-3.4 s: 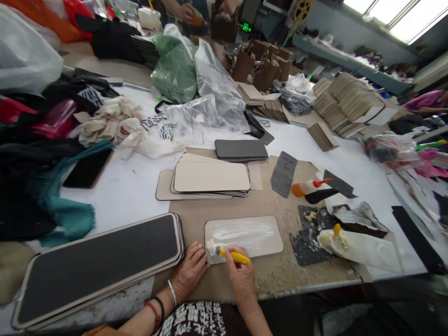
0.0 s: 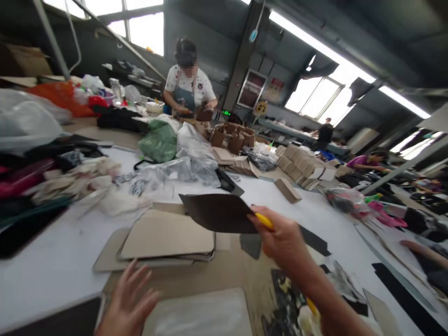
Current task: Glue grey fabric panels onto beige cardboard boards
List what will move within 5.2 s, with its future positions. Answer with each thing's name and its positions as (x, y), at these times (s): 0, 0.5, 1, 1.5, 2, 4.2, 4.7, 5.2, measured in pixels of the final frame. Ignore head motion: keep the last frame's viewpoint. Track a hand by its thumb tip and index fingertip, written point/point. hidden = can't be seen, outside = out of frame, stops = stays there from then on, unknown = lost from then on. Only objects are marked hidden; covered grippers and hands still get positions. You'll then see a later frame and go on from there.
yellow-handled glue brush: (265, 221) outside (249, 327) (247, 322) (249, 321) hidden outside (225, 240)
beige cardboard board: (199, 317) (199, 317) (199, 317) (199, 317) (199, 317) outside outside outside
grey fabric panel: (219, 213) outside (199, 334) outside (194, 335) (135, 334) outside outside
left hand: (136, 273)/(129, 262) outside outside outside outside outside outside (93, 280)/(90, 270)
right hand: (253, 224)/(244, 215) outside (246, 330)/(248, 334) (246, 329)/(245, 329) (244, 327)/(248, 332) unknown

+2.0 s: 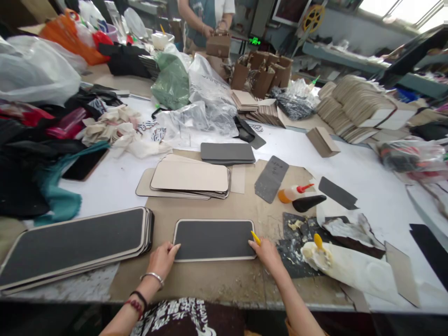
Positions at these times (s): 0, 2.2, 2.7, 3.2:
yellow-handled glue brush: (256, 239) hidden (153, 228) (239, 180)
beige cardboard board: (214, 240) (168, 232) (95, 248) (96, 236)
grey fabric panel: (214, 239) (172, 229) (99, 247) (96, 236)
left hand: (177, 245)/(172, 256) (61, 256)/(62, 266) outside (133, 193)/(131, 189)

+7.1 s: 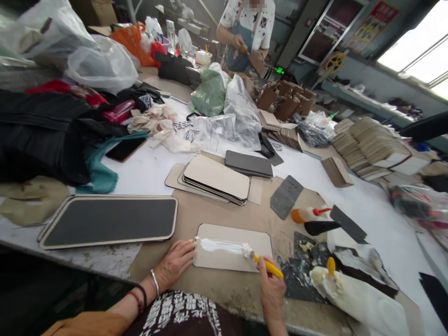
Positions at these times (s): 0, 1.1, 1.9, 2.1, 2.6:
yellow-handled glue brush: (262, 261) (279, 254) (247, 257) (278, 275) (278, 282)
right hand: (262, 260)/(261, 258) (277, 250)/(276, 250) (247, 256)/(246, 254) (273, 271)/(273, 269) (274, 277)/(273, 277)

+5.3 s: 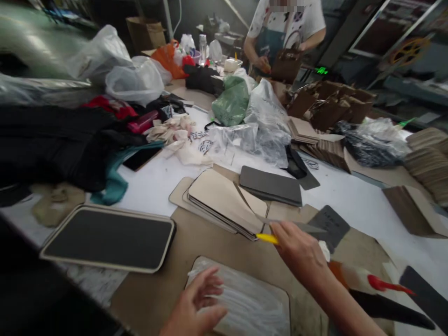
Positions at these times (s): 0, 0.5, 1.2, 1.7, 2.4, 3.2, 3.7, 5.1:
yellow-handled glue brush: (283, 243) outside outside (288, 299) (289, 296) (289, 296) (288, 292) (286, 293)
grey fabric panel: (277, 219) (221, 323) outside (236, 308) stops
left hand: (223, 317)/(219, 269) (205, 318)/(203, 312) (184, 307)/(181, 300) (191, 297)/(182, 312) (189, 295)/(182, 311) (191, 297)/(181, 312) (189, 296)/(184, 310) (204, 318)/(216, 300)
right hand: (274, 233)/(270, 232) outside outside (287, 305)/(287, 307) (285, 302)/(283, 300) stops

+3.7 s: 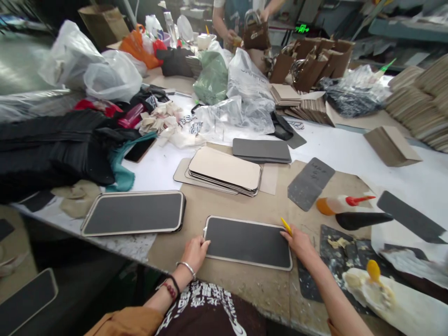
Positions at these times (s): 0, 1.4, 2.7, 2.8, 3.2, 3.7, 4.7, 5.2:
yellow-handled glue brush: (287, 227) (285, 227) (301, 246) (302, 248) (307, 253) (268, 240) (261, 240) (261, 240)
left hand: (208, 241)/(206, 250) (223, 253)/(229, 241) (217, 253)/(222, 242) (205, 249)/(209, 242) (212, 243)/(210, 247) (212, 243)/(211, 243) (211, 239)/(215, 232) (197, 244)/(201, 229)

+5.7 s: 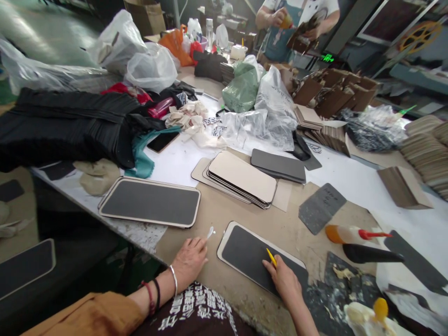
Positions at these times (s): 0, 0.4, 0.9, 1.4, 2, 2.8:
yellow-handled glue brush: (272, 258) (272, 258) (304, 278) (313, 287) (314, 285) (304, 277)
left hand: (206, 256)/(210, 249) (211, 235)/(225, 229) (216, 248)/(210, 256) (230, 243)/(226, 243) (230, 244)/(226, 241) (233, 241)/(225, 239)
right hand: (267, 261)/(273, 268) (267, 260)/(272, 267) (298, 278)/(297, 284) (306, 288)/(307, 294) (305, 283)/(305, 289) (302, 280)/(302, 284)

